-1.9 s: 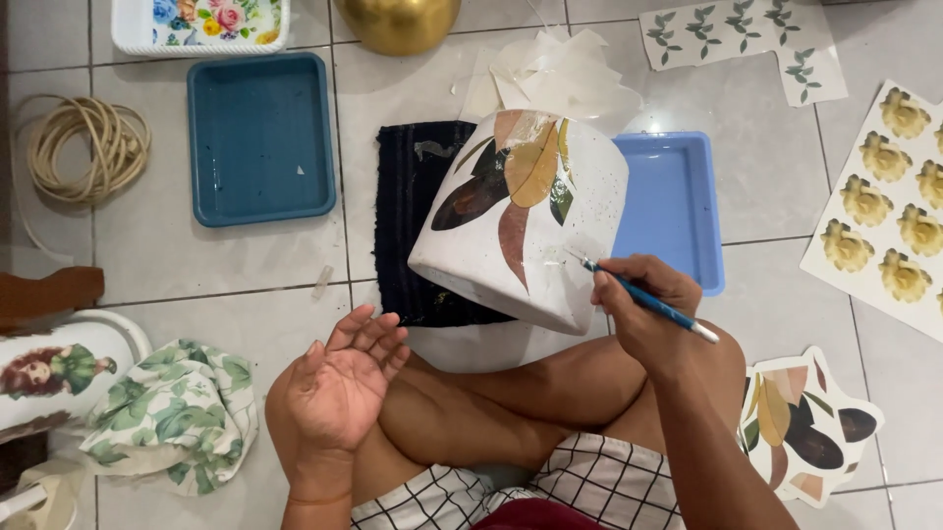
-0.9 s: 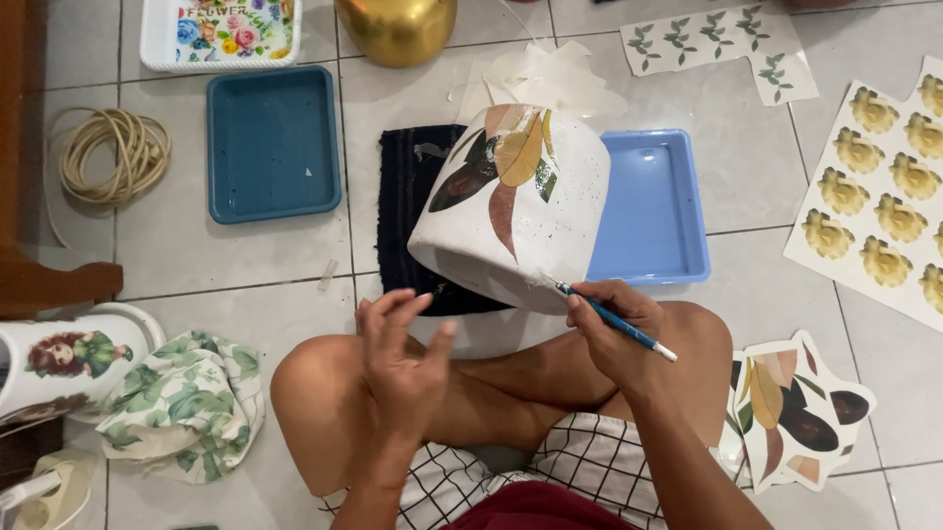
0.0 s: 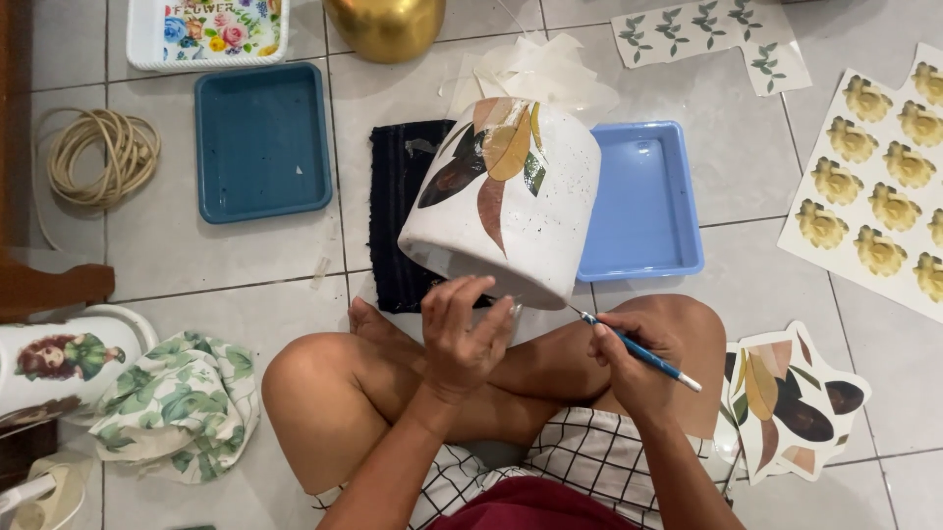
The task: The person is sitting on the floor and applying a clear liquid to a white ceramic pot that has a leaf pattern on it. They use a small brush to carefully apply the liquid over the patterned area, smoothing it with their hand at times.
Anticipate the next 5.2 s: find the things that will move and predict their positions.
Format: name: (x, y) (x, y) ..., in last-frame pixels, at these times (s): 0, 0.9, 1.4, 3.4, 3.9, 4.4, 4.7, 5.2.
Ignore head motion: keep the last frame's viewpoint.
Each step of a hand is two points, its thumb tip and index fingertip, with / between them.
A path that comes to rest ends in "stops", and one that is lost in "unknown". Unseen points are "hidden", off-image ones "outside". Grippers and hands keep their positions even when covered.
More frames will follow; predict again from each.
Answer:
white ceramic pot with leaf pattern: (502, 200) (502, 200) (502, 200) (502, 200) (502, 200) (502, 200) (502, 193) (497, 166)
blue-handled craft knife: (637, 349) (629, 351) (625, 352) hidden hidden hidden (612, 199) (650, 228)
small scrap of clear film: (514, 309) (364, 297) (347, 281) hidden hidden hidden hidden hidden
left hand: (507, 302)/(510, 303) (365, 293)/(370, 275) (334, 278)/(351, 277) (447, 93)/(443, 86) (526, 42)/(525, 48) (430, 94)/(414, 75) (434, 133)/(416, 96) (405, 115)/(409, 103)

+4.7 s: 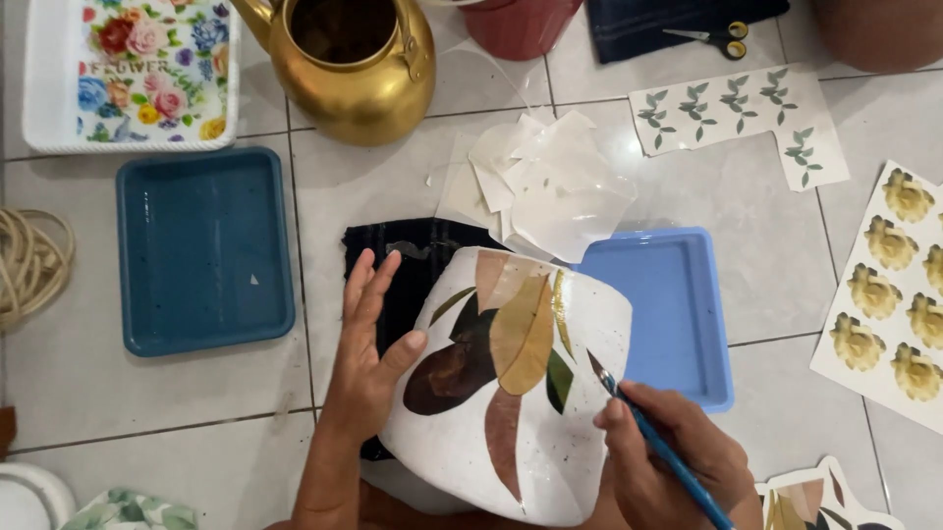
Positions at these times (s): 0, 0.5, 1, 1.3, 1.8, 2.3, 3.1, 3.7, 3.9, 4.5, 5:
white ceramic pot with leaf pattern: (508, 383) (505, 370) (510, 379) (510, 377) (470, 384) (445, 397) (437, 396) (435, 396) (435, 396) (431, 395) (427, 398)
blue-handled craft knife: (663, 449) (697, 439) (661, 422) (664, 398) (609, 357) (576, 475) (570, 471) stops
left hand: (422, 332)/(397, 259) (381, 309)/(387, 256) (398, 283)/(435, 286) (408, 290)/(470, 308) (337, 339)/(398, 324) (432, 343)/(392, 241) (458, 339)/(421, 249) (470, 361)/(412, 243) (465, 350)/(412, 245) (473, 341)/(387, 239) (476, 327)/(382, 247)
right hand: (621, 402)/(629, 393) (702, 409)/(704, 384) (644, 376)/(620, 391) (639, 360)/(627, 378) (577, 324)/(574, 351) (518, 467)/(578, 442) (507, 463)/(565, 431) stops

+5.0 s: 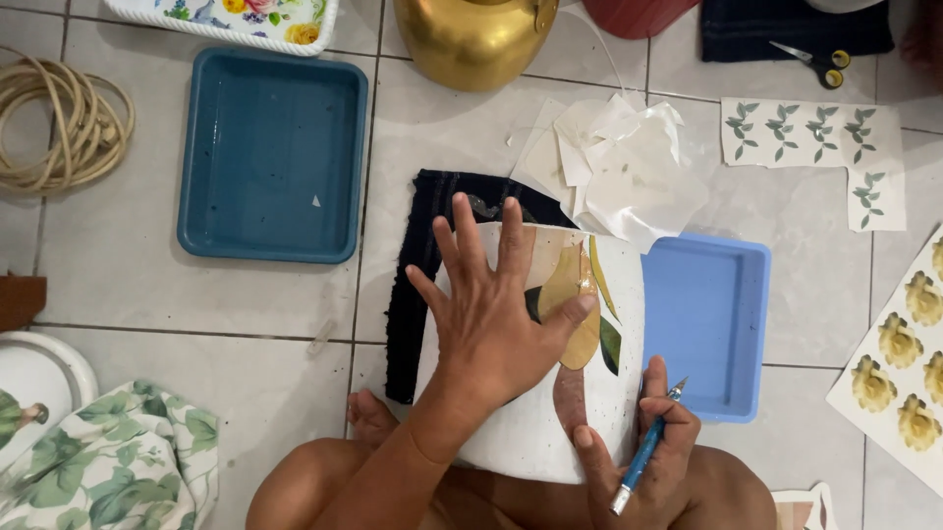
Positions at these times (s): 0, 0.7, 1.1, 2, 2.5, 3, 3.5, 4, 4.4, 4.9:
white ceramic pot with leaf pattern: (533, 353) (535, 352) (536, 352) (538, 360) (537, 360) (538, 363) (538, 362) (548, 362) (553, 356) (548, 335)
blue-handled craft knife: (647, 448) (647, 448) (647, 448) (646, 451) (643, 452) (645, 453) (643, 450) (640, 453) (694, 435) (676, 391)
left hand: (589, 294)/(507, 195) (536, 288)/(456, 202) (534, 279)/(447, 204) (562, 391)/(535, 285) (541, 379)/(501, 286) (541, 394)/(482, 293) (597, 395)/(536, 291) (589, 369)/(531, 293) (595, 293)/(589, 228) (581, 292)/(587, 228)
right hand: (586, 431)/(640, 412) (585, 431)/(642, 410) (585, 432)/(642, 410) (585, 435)/(641, 413) (583, 433)/(638, 413) (583, 432)/(638, 417) (582, 432)/(638, 415) (576, 431)/(637, 417) (709, 459)/(697, 406) (659, 355)/(665, 335)

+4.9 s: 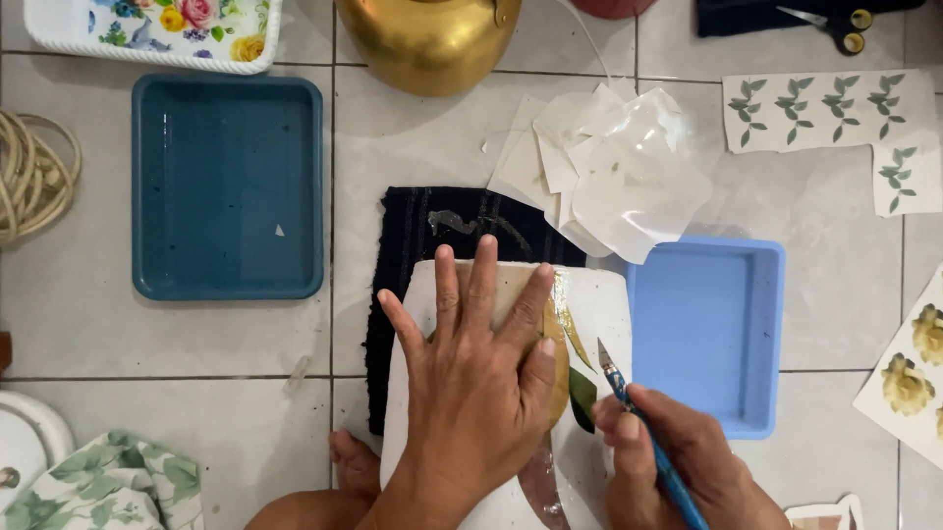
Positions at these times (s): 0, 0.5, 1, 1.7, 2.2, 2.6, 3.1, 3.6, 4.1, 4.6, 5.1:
blue-handled craft knife: (660, 459) (686, 348) (636, 267) (643, 268) (639, 277) (646, 307) (628, 258) (622, 261) (626, 278) (652, 278) (638, 291)
left hand: (546, 344)/(551, 268) (566, 362)/(540, 261) (594, 394)/(504, 243) (592, 395)/(505, 243) (590, 396)/(508, 242) (607, 402)/(505, 243) (603, 417)/(512, 244) (603, 415)/(511, 244) (605, 417)/(509, 244) (605, 416)/(509, 243) (597, 412)/(505, 242)
right hand: (640, 416)/(648, 387) (620, 317)/(623, 295) (561, 282)/(573, 241) (578, 314)/(588, 231) (577, 318)/(594, 235) (579, 352)/(609, 254) (568, 294)/(589, 219) (563, 291)/(579, 225) (569, 328)/(597, 230) (592, 306)/(620, 233) (571, 323)/(611, 248)

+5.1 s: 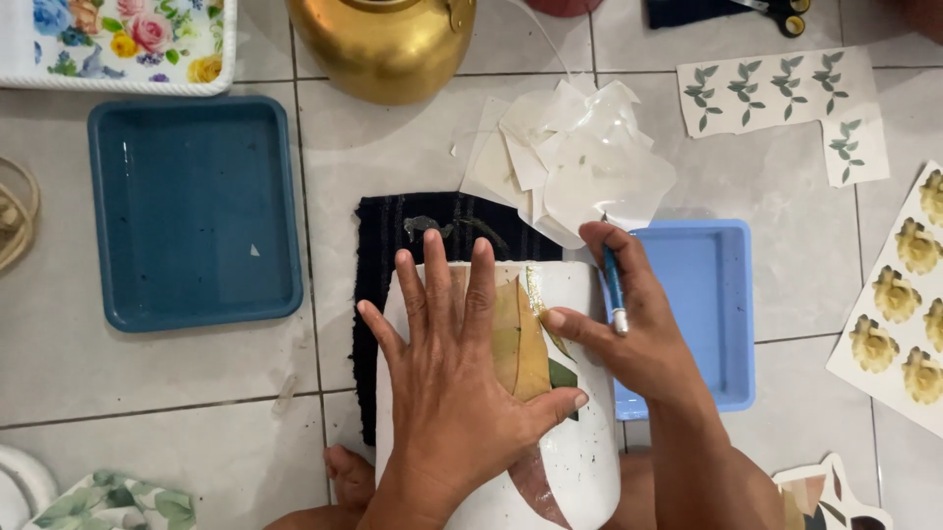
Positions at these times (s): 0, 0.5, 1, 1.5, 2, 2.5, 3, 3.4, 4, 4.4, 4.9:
blue-handled craft knife: (611, 277) (632, 296) (645, 293) (596, 243) (676, 278) (666, 371) (695, 405) (632, 419) (610, 424) stops
left hand: (583, 398)/(477, 240) (581, 398)/(480, 240) (581, 399)/(481, 238) (582, 399)/(481, 241) (588, 397)/(481, 241) (589, 381)/(513, 259) (549, 348)/(510, 250) (527, 337)/(509, 254) stops
right hand: (549, 314)/(583, 237) (574, 314)/(608, 248) (592, 298)/(626, 247) (547, 255)/(578, 200) (668, 255)/(649, 216) (659, 359)/(650, 306) (703, 410)/(687, 343) (595, 388)/(612, 368) (584, 373)/(585, 370) stops

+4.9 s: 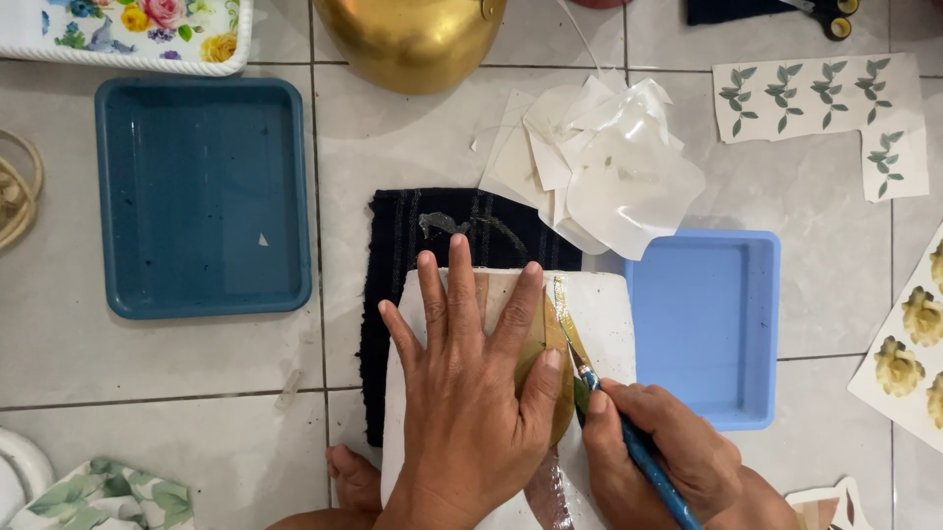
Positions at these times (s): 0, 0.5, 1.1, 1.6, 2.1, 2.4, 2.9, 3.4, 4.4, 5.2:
white ceramic pot with leaf pattern: (510, 402) (510, 402) (511, 402) (514, 401) (522, 398) (525, 398) (525, 398) stops
blue-handled craft knife: (637, 449) (630, 450) (631, 452) (633, 456) (637, 461) (640, 461) (641, 466) (646, 468) (699, 455) (705, 437)
right hand: (607, 392)/(607, 390) (601, 397)/(602, 391) (608, 409)/(611, 396) (608, 412)/(609, 401) (604, 419)/(609, 409) (607, 422)/(613, 413) (609, 421)/(618, 411) (622, 434)/(629, 411) (623, 421)/(624, 406) (636, 413)/(633, 399)

